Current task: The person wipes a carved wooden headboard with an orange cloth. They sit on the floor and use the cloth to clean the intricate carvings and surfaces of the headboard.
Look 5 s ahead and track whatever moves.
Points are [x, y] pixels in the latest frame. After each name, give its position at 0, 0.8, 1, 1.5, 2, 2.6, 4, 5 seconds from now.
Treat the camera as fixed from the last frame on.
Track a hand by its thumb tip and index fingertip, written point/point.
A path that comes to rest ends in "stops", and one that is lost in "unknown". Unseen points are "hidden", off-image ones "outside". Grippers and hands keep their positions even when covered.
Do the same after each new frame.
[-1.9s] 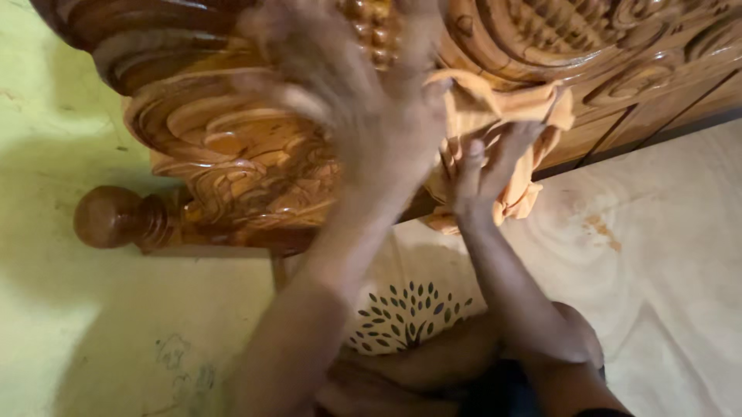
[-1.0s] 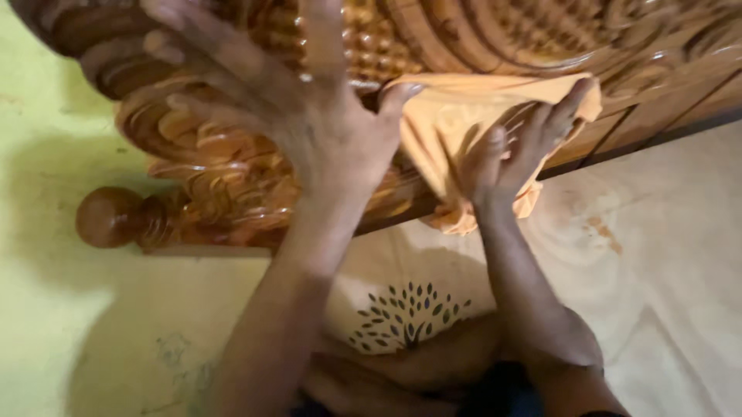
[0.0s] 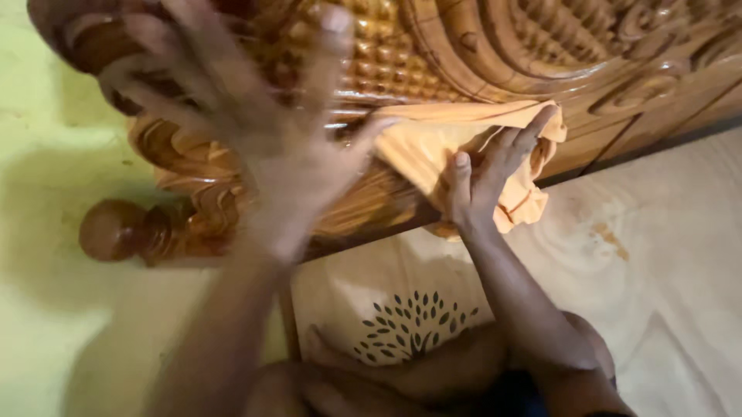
orange cloth: [464, 145] [433, 186] [444, 172] [459, 170] [434, 177] [439, 177] [496, 203] [518, 187]
left hand: [380, 88]/outside [264, 106]/outside [261, 96]/outside [274, 86]/outside [295, 90]/[289, 32] [293, 107]/[315, 70] [308, 125]/[310, 75] [304, 119]/[313, 74]
right hand: [467, 155]/[530, 114] [447, 150]/[453, 118] [433, 168]/[438, 132] [452, 161]/[451, 128] [449, 166]/[448, 123] [450, 158]/[459, 119] [438, 165]/[456, 157] [555, 137]/[564, 131]

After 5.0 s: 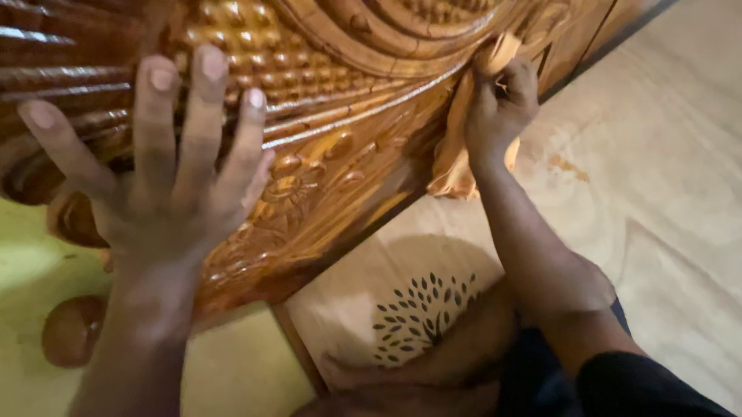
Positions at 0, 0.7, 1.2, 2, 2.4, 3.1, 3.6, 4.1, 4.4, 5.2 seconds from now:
orange cloth: [466, 133] [467, 132] [459, 141] [475, 133] [468, 130] [443, 141] [471, 124] [424, 184] [382, 194] [279, 195]
left hand: [229, 152]/[216, 102] [294, 146]/[240, 84] [280, 149]/[257, 89] [277, 151]/[272, 116] [295, 157]/[276, 107] [297, 159]/[271, 105] [302, 158]/[275, 101] [319, 158]/[291, 90] [281, 149]/[265, 103] [147, 271]/[72, 259]
right hand: [479, 73]/[483, 64] [477, 72]/[479, 73] [480, 87]/[485, 77] [504, 55]/[508, 54] [493, 34]/[492, 43] [449, 73]/[460, 76] [510, 21]/[506, 39] [349, 185]/[342, 175] [386, 124]/[389, 122] [262, 148]/[256, 146]

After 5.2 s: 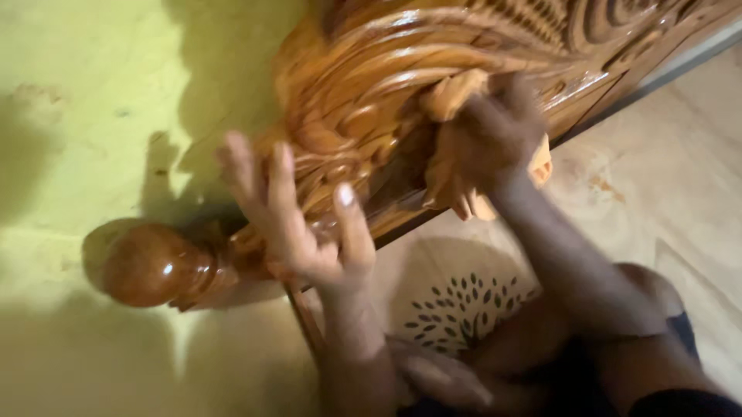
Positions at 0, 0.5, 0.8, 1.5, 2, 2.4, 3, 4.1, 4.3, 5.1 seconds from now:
orange cloth: [461, 145] [460, 177] [450, 161] [446, 176] [439, 197] [421, 197] [446, 167] [470, 180] [459, 173] [373, 195]
left hand: [337, 188]/[283, 147] [350, 188]/[286, 145] [361, 185]/[291, 146] [363, 183]/[294, 148] [366, 185]/[295, 153] [364, 179]/[289, 151] [371, 181]/[291, 153] [365, 185]/[289, 156] [370, 190]/[288, 153] [359, 204]/[296, 149]
right hand: [461, 93]/[470, 87] [476, 99]/[472, 89] [452, 114]/[444, 101] [452, 121]/[452, 112] [438, 155]/[439, 143] [418, 161]/[411, 155] [454, 127]/[452, 124] [493, 110]/[490, 104] [452, 126]/[458, 121] [357, 186]/[348, 116]

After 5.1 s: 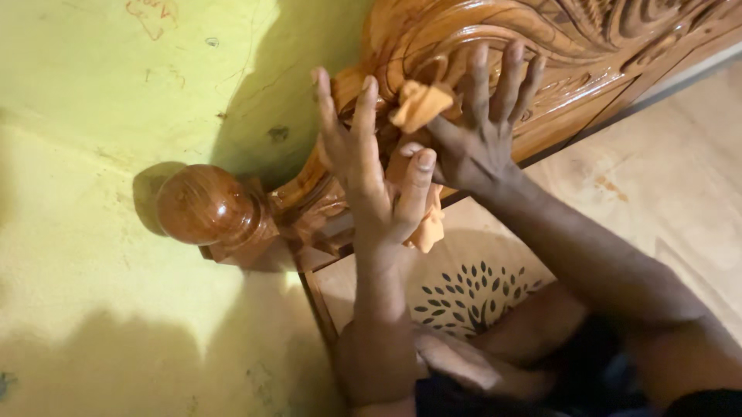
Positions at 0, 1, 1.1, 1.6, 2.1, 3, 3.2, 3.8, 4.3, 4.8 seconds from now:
orange cloth: [420, 156] [401, 120] [408, 120] [415, 151] [396, 125] [411, 151] [407, 132] [402, 135] [407, 136] [424, 180]
left hand: [424, 150]/[368, 93] [414, 162]/[347, 96] [414, 161]/[347, 96] [389, 165]/[292, 112] [399, 160]/[319, 112] [427, 154]/[372, 106] [437, 157]/[363, 108] [427, 158]/[332, 103] [420, 160]/[328, 100] [420, 145]/[384, 112]
right hand: [406, 145]/[403, 77] [423, 83]/[427, 43] [420, 79]/[417, 37] [374, 65]/[367, 24] [400, 29]/[402, 10] [394, 116]/[397, 90] [406, 98]/[420, 80] [404, 116]/[416, 108] [431, 88]/[443, 87] [431, 155]/[424, 133]

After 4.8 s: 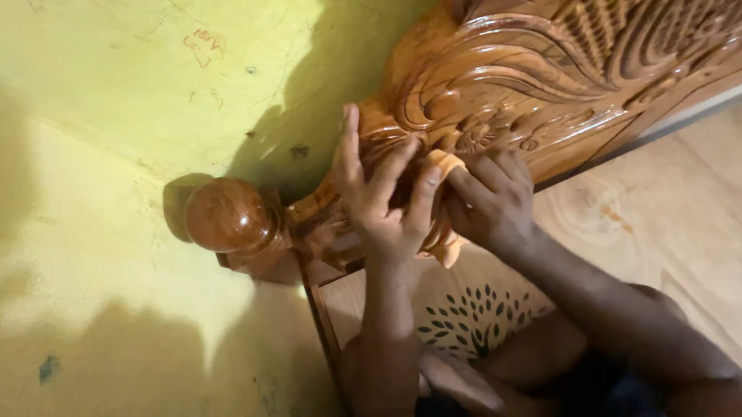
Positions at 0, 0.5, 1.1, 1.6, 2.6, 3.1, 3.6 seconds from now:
orange cloth: [441, 203] [428, 205] [444, 208] [450, 210] [456, 183] [450, 192] [446, 191]
left hand: [442, 171]/[411, 139] [374, 174]/[375, 172] [416, 168]/[413, 152] [410, 135]/[410, 124] [419, 96]/[415, 118] [414, 111]/[409, 116] [415, 123]/[404, 121]
right hand: [448, 179]/[443, 159] [449, 197]/[436, 194] outside outside unknown

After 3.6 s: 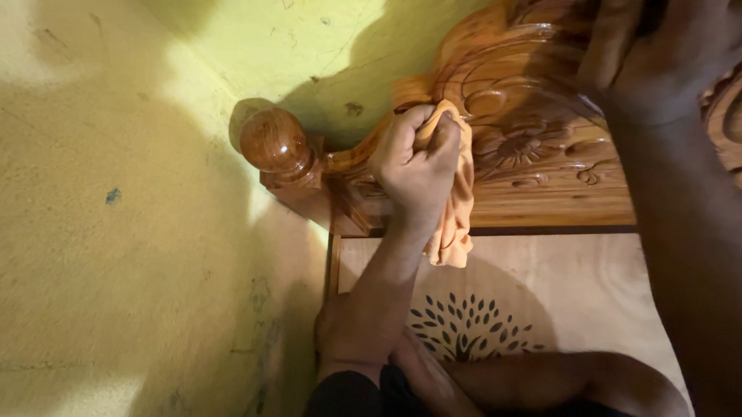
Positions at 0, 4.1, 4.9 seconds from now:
orange cloth: [452, 188] [478, 180] [494, 152]
left hand: [447, 116]/[435, 111] [482, 71]/[478, 10] [515, 42]/[488, 26]

